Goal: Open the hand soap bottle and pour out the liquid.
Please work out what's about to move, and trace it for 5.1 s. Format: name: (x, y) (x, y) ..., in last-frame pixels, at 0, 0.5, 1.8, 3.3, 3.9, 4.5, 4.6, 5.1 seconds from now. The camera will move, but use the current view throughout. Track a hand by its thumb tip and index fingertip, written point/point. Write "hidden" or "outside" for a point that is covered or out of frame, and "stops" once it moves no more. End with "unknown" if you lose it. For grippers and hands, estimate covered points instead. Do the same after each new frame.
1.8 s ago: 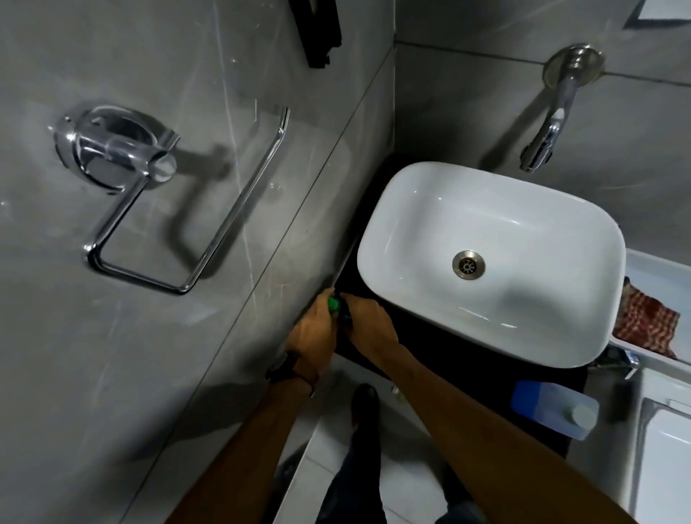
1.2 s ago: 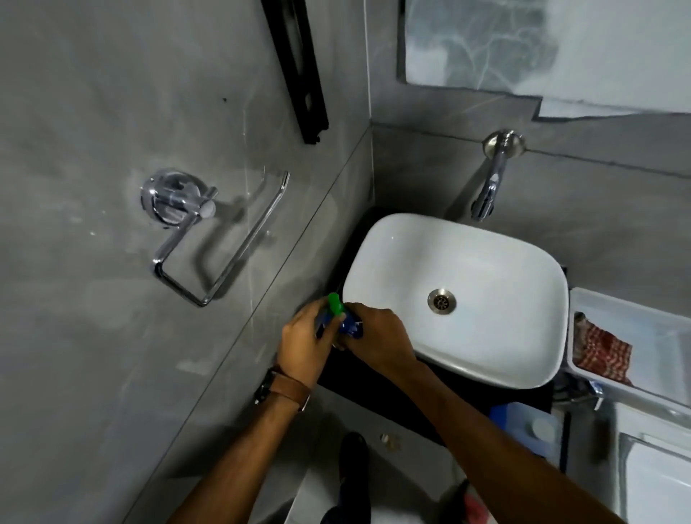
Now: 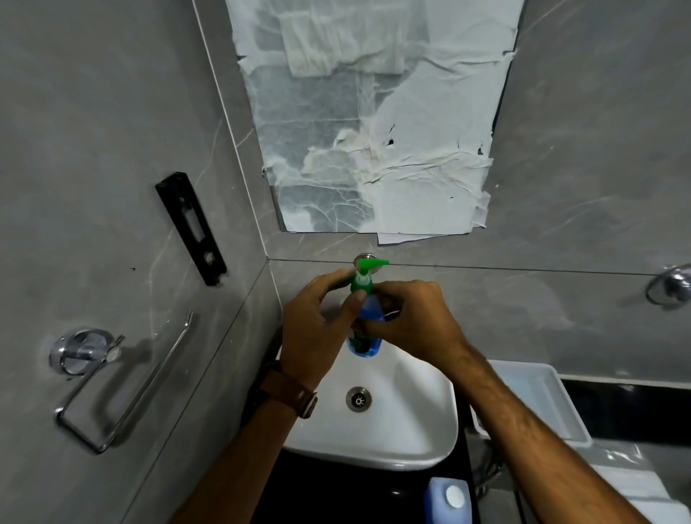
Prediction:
small clear blue soap bottle: (366, 325) (361, 331) (366, 468) (354, 483) (269, 482) (258, 484) stops
green pump with dip tube: (363, 278) (346, 277) (313, 488) (333, 488) stops
left hand: (360, 293)/(351, 266) (352, 290)/(341, 272) (318, 487)/(315, 493) (332, 504)/(326, 504) (242, 508)/(241, 492) outside/(239, 517) outside outside/(393, 509)
right hand: (358, 315)/(367, 286) (353, 326)/(362, 293) (365, 487)/(366, 450) (353, 503)/(356, 462) (263, 502)/(268, 466) (273, 522)/(284, 469) outside/(299, 495) outside

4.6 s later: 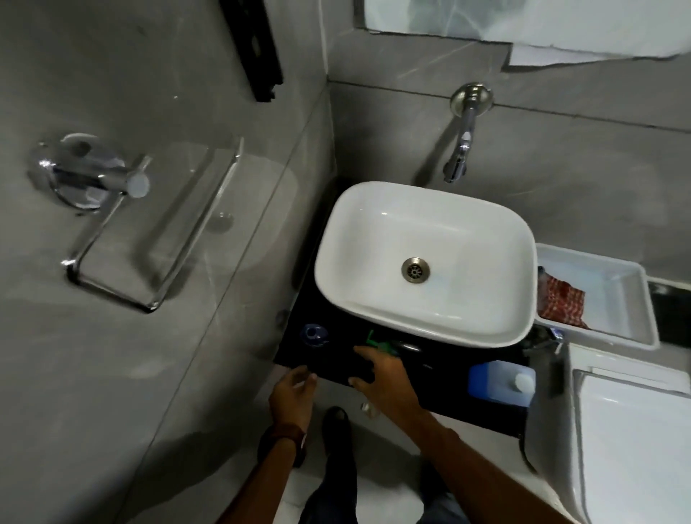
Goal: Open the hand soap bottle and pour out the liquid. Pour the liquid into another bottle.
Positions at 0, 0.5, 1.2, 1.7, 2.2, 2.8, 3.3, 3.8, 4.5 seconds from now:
square translucent refill bottle: (502, 384) (502, 384) (517, 386) (603, 328) (647, 294) (629, 277) (596, 310) (527, 383) (505, 376)
white screw cap: (524, 382) (524, 382) (525, 382) (645, 298) outside outside (577, 247) (398, 368) (392, 356)
left hand: (314, 380)/(309, 373) (449, 396)/(449, 376) (506, 405)/(513, 356) (672, 316)/(668, 277) outside outside (595, 269)/(578, 228) (406, 381)/(399, 361) (399, 365)/(394, 347)
right hand: (352, 382)/(355, 349) (503, 445)/(500, 439) (515, 414)/(536, 371) (606, 360)/(656, 292) (655, 322)/outside (641, 307)/outside (600, 348)/(643, 273) (525, 416)/(550, 364) (503, 404)/(523, 363)

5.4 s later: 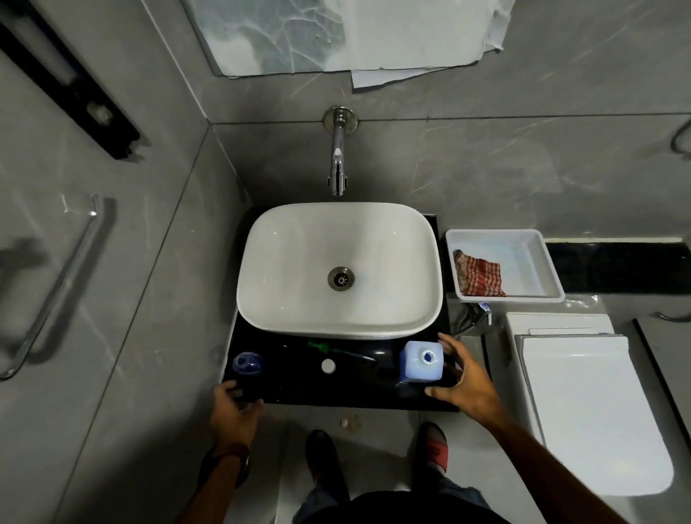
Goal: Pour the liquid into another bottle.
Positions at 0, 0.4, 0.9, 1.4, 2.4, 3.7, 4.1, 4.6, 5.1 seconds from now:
small clear blue soap bottle: (248, 363) (242, 367) (248, 359) (329, 300) (361, 270) (358, 269) (358, 270) stops
square translucent refill bottle: (421, 363) (419, 363) (426, 364) (446, 267) (457, 196) (461, 185) (464, 182) stops
left hand: (260, 406)/(238, 389) (258, 389)/(246, 354) (266, 375)/(255, 350) (344, 314)/(333, 270) (378, 274)/(371, 229) (374, 277)/(363, 230) (373, 276)/(363, 232) (372, 280)/(362, 232) (373, 283)/(364, 234)
right hand: (428, 399)/(437, 342) (422, 396)/(429, 349) (423, 396)/(434, 355) (445, 307)/(470, 243) (480, 230)/(479, 156) (491, 213)/(490, 141) stops

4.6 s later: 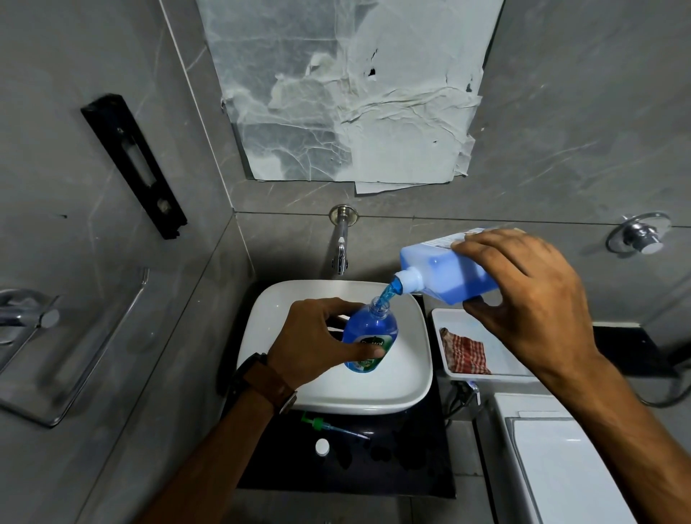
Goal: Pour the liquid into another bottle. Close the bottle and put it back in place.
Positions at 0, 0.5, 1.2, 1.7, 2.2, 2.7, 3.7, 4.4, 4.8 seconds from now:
small clear blue soap bottle: (370, 336) (370, 337) (371, 336) (361, 342) (294, 391) (256, 431) (256, 433) stops
square translucent refill bottle: (447, 270) (446, 270) (442, 277) (424, 317) (426, 400) (421, 439) (425, 443) stops
left hand: (378, 346)/(368, 306) (379, 348)/(369, 308) (382, 348)/(374, 306) (371, 358)/(361, 315) (304, 413)/(294, 375) (265, 457)/(263, 421) (264, 456)/(262, 424) (247, 450)/(240, 422) (250, 460)/(239, 431)
right hand: (469, 292)/(465, 244) (470, 293)/(464, 243) (465, 298)/(460, 250) (427, 354)/(435, 297) (427, 433)/(442, 383) (429, 475)/(434, 428) (434, 483)/(441, 438) (420, 475)/(434, 450) (404, 496)/(412, 498)

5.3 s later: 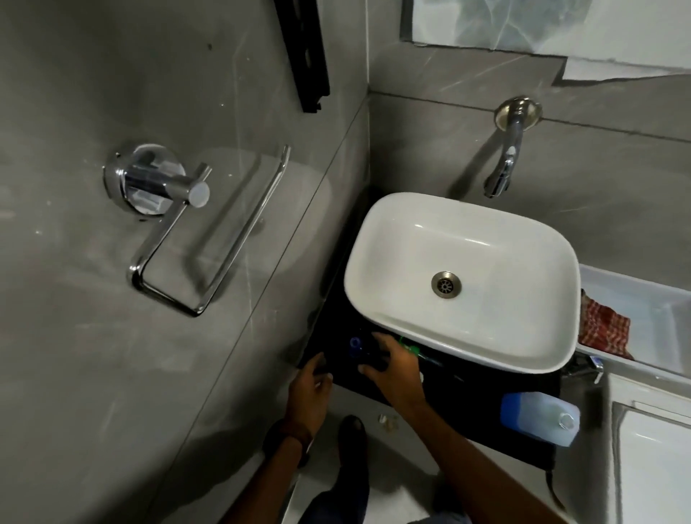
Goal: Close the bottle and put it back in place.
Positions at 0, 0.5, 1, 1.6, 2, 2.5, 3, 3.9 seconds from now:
small clear blue soap bottle: (361, 347) (370, 355) (462, 396) (478, 399) (502, 370) (516, 355) (528, 336) (528, 343)
green pump with dip tube: (412, 350) (412, 350) (410, 349) (394, 353) (422, 306) (482, 304) (528, 299) (524, 313)
left hand: (329, 377)/(321, 355) (324, 354)/(330, 353) (425, 350)/(414, 362) (400, 352)/(395, 359) (444, 320)/(426, 308) (518, 330)/(492, 306) (561, 326)/(547, 292) (546, 338)/(559, 308)
right hand: (360, 372)/(372, 338) (356, 371)/(361, 342) (446, 409)/(456, 376) (462, 412)/(472, 383) (482, 384)/(496, 350) (499, 366)/(513, 334) (503, 343)/(522, 311) (502, 347)/(522, 322)

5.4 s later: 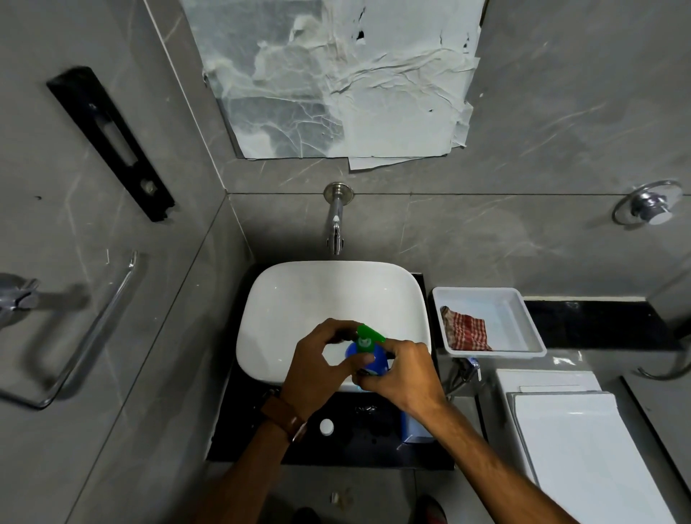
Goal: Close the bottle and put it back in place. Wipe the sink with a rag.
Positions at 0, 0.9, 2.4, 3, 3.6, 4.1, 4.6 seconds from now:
small clear blue soap bottle: (369, 359) (347, 354) (236, 415) (233, 417) (233, 417) (233, 417) hidden
green pump with dip tube: (367, 340) (342, 337) (224, 411) stops
square translucent refill bottle: (416, 430) (416, 430) (416, 430) (416, 430) (423, 418) (414, 411) (405, 327)
white screw cap: (326, 427) (326, 427) (326, 427) (326, 427) (327, 424) (350, 402) (398, 296)
left hand: (370, 354)/(361, 327) (340, 359)/(321, 316) (232, 447)/(219, 421) (318, 444)/(308, 421) (332, 430)/(330, 416) (354, 412)/(350, 392) (405, 311)/(403, 277)
right hand: (354, 373)/(366, 352) (334, 370)/(346, 345) (231, 432)/(235, 399) (360, 405)/(357, 387) (423, 448)/(427, 394) (410, 439)/(421, 397) (390, 350)/(413, 302)

